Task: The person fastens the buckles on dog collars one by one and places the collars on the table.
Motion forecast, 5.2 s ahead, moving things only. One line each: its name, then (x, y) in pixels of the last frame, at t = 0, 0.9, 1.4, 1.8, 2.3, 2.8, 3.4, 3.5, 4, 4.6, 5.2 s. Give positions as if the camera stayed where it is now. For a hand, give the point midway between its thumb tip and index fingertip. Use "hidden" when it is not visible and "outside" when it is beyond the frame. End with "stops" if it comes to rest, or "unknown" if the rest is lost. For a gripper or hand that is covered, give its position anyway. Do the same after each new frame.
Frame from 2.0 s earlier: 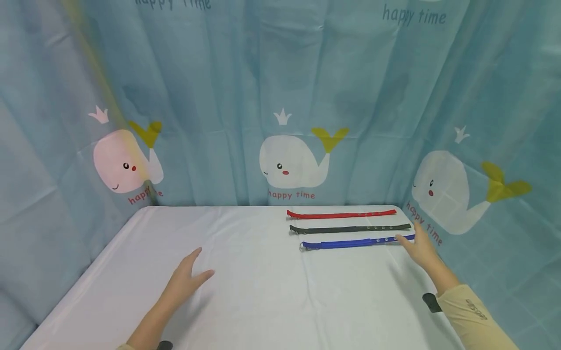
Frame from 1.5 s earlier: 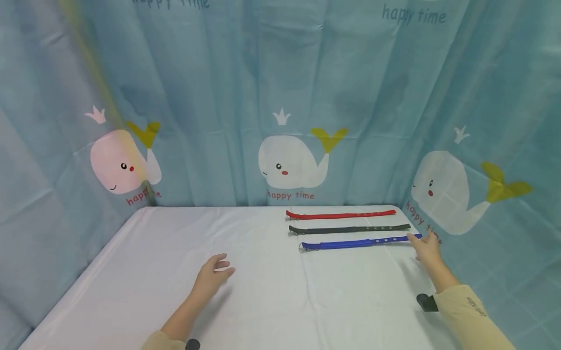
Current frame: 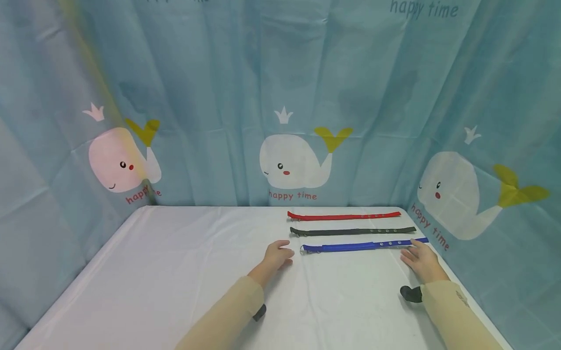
blue dog collar: (360, 246) (361, 247) (357, 248) (346, 248) (328, 250) (314, 244) (307, 255) (306, 253) (297, 258) (291, 261) (289, 263)
left hand: (285, 249) (301, 251) (300, 248) (291, 243) (272, 234) (258, 229) (250, 227) (251, 228) (248, 223) (246, 225) (245, 226)
right hand: (415, 244) (418, 242) (411, 237) (401, 238) (381, 234) (363, 227) (348, 227) (346, 225) (334, 224) (326, 226) (322, 227)

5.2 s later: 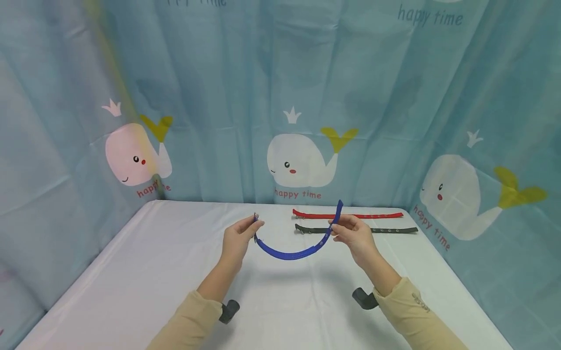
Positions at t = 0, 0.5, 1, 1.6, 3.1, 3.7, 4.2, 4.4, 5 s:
left hand: (255, 220) (257, 225) (259, 221) (260, 220) (279, 219) (281, 225) (286, 222) (285, 220) (280, 215)
right hand: (328, 223) (318, 230) (314, 230) (314, 230) (298, 229) (296, 232) (294, 227) stops

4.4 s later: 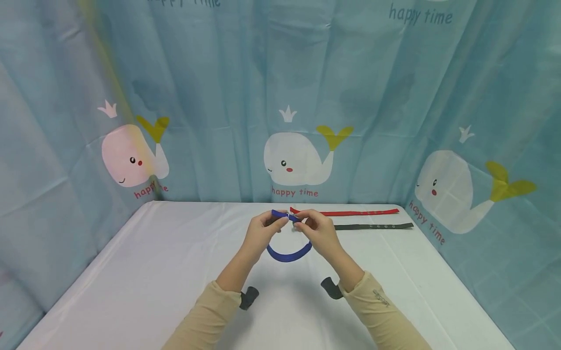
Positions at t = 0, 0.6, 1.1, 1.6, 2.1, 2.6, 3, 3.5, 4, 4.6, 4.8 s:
blue dog collar: (288, 259) (283, 252) (281, 256) (280, 252) (276, 254) (278, 249) (278, 255) (280, 255) (277, 247) (276, 258) (274, 258)
left hand: (282, 217) (277, 212) (279, 212) (277, 210) (278, 214) (287, 226) (288, 229) (289, 231) (281, 220) (286, 231) (284, 229)
right hand: (290, 222) (292, 223) (287, 222) (288, 223) (290, 212) (279, 217) (279, 219) (281, 213) (291, 197) (284, 202) (284, 205)

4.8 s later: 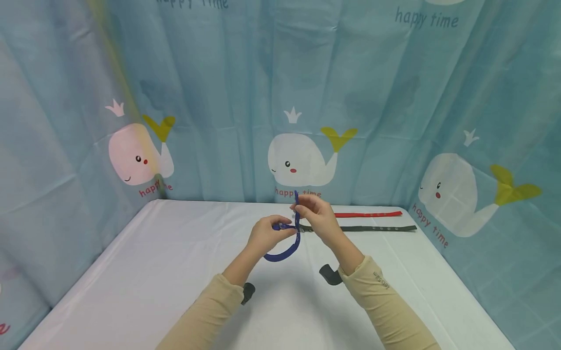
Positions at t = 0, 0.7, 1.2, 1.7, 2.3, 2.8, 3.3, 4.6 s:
blue dog collar: (278, 258) (278, 254) (273, 251) (273, 247) (273, 247) (271, 254) (275, 252) (276, 260)
left hand: (288, 229) (281, 228) (277, 224) (279, 227) (279, 230) (277, 228) (279, 223) (283, 235)
right hand: (289, 205) (295, 207) (297, 215) (292, 227) (287, 230) (288, 223) (289, 226) (275, 229)

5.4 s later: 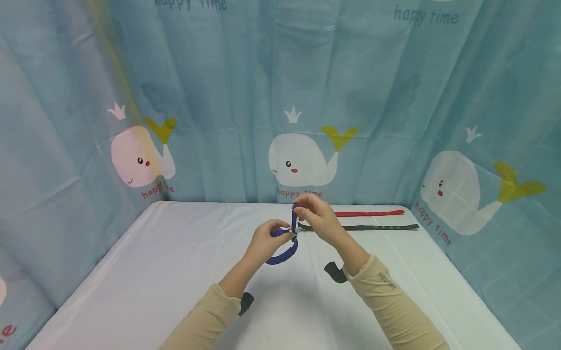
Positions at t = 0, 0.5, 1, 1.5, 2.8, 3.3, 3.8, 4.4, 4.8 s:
left hand: (287, 233) (285, 231) (287, 232) (286, 232) (285, 230) (283, 230) (275, 230) stops
right hand: (289, 209) (292, 207) (292, 206) (297, 203) (300, 205) (294, 207) (285, 214) (281, 219) (284, 224)

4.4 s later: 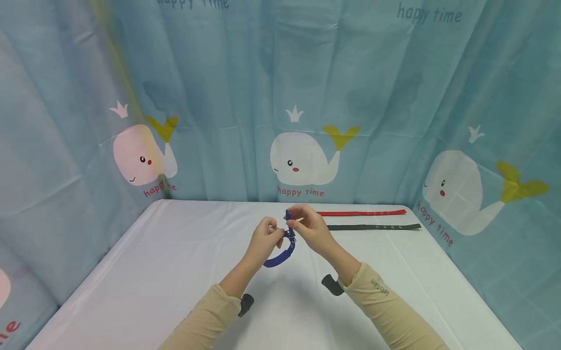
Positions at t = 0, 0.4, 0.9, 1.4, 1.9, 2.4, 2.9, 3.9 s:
blue dog collar: (276, 262) (277, 260) (279, 256) (272, 249) (272, 252) (272, 252) stops
right hand: (282, 218) (285, 223) (289, 218) (288, 221) (290, 225) (290, 226) (289, 229) (284, 230)

